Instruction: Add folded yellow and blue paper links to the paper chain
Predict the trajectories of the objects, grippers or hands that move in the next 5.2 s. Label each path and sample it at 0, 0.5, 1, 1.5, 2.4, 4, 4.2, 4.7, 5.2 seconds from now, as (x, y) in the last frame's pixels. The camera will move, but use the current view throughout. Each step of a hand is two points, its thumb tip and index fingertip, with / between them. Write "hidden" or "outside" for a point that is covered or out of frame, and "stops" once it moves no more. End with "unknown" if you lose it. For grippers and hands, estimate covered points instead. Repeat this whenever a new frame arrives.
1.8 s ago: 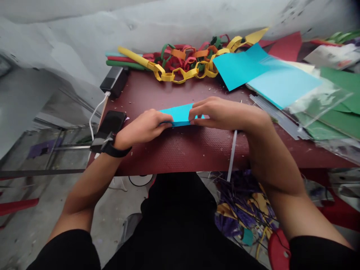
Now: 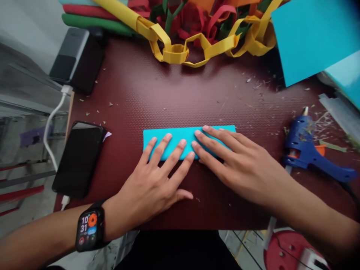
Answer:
left hand: (192, 193)/(193, 154) (195, 198)/(193, 154) (193, 202)/(194, 156) (194, 200)/(193, 155) (196, 196)/(191, 153) (191, 191)/(178, 163) (190, 190)/(179, 160) (164, 179)/(155, 163) (164, 174)/(162, 161)
right hand: (206, 159)/(193, 147) (211, 164)/(195, 155) (215, 167)/(191, 157) (215, 166)/(193, 153) (212, 165)/(195, 151) (234, 157)/(233, 157) (209, 159)/(208, 158) (208, 158)/(210, 160) (206, 158)/(210, 158)

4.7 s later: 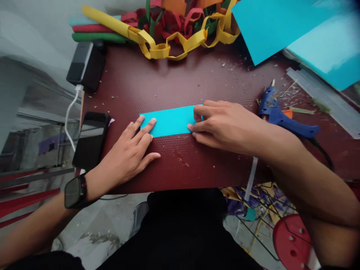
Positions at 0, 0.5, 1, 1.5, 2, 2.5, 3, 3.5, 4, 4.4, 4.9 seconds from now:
left hand: (159, 153)/(153, 143) (157, 144)/(156, 136) (169, 146)/(165, 137) (163, 139)/(153, 137) (159, 131)/(162, 130) (157, 133)/(164, 131) (151, 126)/(165, 124) (179, 150)/(175, 127) (181, 156)/(175, 127) stops
right hand: (194, 130)/(198, 135) (193, 131)/(198, 134) (183, 139)/(185, 140) (212, 127)/(236, 135) (195, 123)/(195, 119) (193, 128)/(199, 135) (198, 114)/(199, 118) (203, 114)/(190, 111) (197, 126)/(188, 130) (195, 131)/(187, 132) (195, 130)/(188, 132)

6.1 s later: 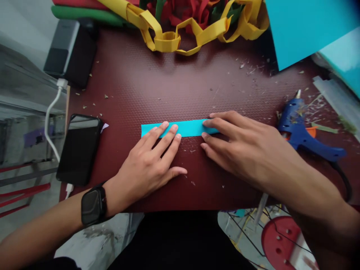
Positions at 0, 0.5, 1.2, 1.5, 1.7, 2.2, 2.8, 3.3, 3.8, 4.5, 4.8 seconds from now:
folded blue paper strip: (188, 128) (186, 128) (182, 128) (181, 129) (182, 128) (191, 127) (188, 128) (194, 121) (196, 128) (209, 139) (209, 136)
left hand: (187, 170)/(179, 136) (186, 168)/(179, 135) (164, 167)/(157, 136) (147, 160)/(146, 138) (165, 150)/(169, 130) (171, 144)/(161, 143) (165, 132)/(174, 118) (168, 137)/(168, 127) (186, 153)/(186, 132) (193, 168)/(191, 146) (197, 159)/(187, 142)

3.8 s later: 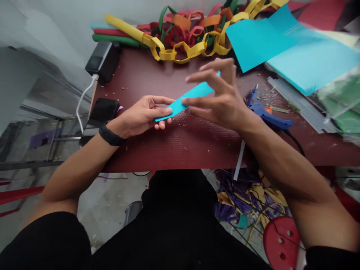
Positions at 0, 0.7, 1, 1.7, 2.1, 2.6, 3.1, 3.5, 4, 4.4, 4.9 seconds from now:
folded blue paper strip: (186, 100) (196, 112) (195, 108) (188, 105) (187, 107) (186, 110) (187, 111) (187, 112) (186, 105) (185, 106) (183, 116)
left hand: (179, 113)/(180, 107) (184, 131)/(184, 118) (186, 119)/(180, 113) (185, 109)/(179, 108) (183, 108)/(180, 106) (183, 109)/(179, 108) (182, 112)/(180, 107) (178, 111)/(177, 110) (176, 103)/(171, 102) (171, 104)/(169, 102) (177, 116)/(176, 121)
right hand: (190, 107)/(183, 102) (186, 118)/(181, 117) (189, 113)/(185, 113) (187, 117)/(188, 116) (189, 109)/(181, 110) (189, 111)/(184, 114) (192, 112)/(191, 118) (193, 114)/(192, 118) (198, 110)/(199, 113) (199, 107)/(197, 114) (191, 115)/(189, 119)

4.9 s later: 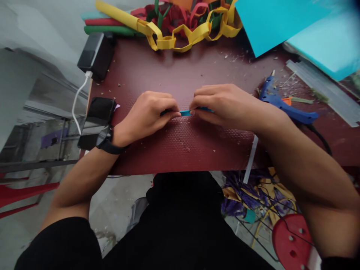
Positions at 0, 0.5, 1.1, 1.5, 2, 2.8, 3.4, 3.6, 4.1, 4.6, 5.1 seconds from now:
folded blue paper strip: (185, 113) (185, 110) (187, 106) (188, 103) (186, 114) (189, 108) (187, 111) (187, 110) (186, 109) (195, 96) (200, 86)
left hand: (178, 114)/(177, 119) (177, 113)/(171, 118) (173, 111)/(168, 116) (176, 112)/(170, 115) (196, 125)/(184, 125) (206, 115)/(189, 117) (203, 114)/(188, 116) (203, 114)/(187, 116) (205, 116)/(186, 116) (203, 115)/(183, 118) (203, 113)/(184, 119)
right hand: (194, 111)/(192, 116) (198, 110)/(196, 114) (204, 104)/(206, 105) (204, 100)/(212, 97) (192, 110)/(201, 106) (189, 108)/(194, 101) (188, 97)/(204, 103) (197, 78)/(209, 99) (180, 110)/(197, 112) (183, 110)/(201, 108) (182, 110)/(199, 110)

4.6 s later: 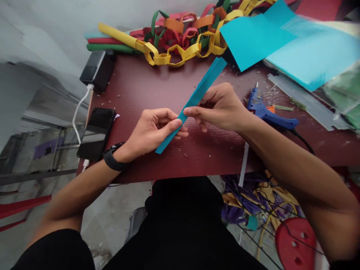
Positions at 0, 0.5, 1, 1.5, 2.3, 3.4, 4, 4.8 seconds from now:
folded blue paper strip: (190, 107) (193, 99) (202, 87) (208, 77) (216, 66) (198, 86) (185, 108) (181, 102)
left hand: (197, 124)/(180, 126) (197, 122)/(180, 127) (196, 125)/(180, 127) (197, 127)/(180, 126) (194, 127)/(179, 126) (184, 129)/(176, 129) (186, 118)/(173, 118) (185, 129)/(174, 122)
right hand: (179, 120)/(196, 118) (178, 120)/(194, 119) (178, 119)/(191, 117) (178, 124)/(187, 120) (176, 120)/(182, 119) (238, 37)/(234, 49) (213, 67)/(217, 75) (187, 89)/(190, 95)

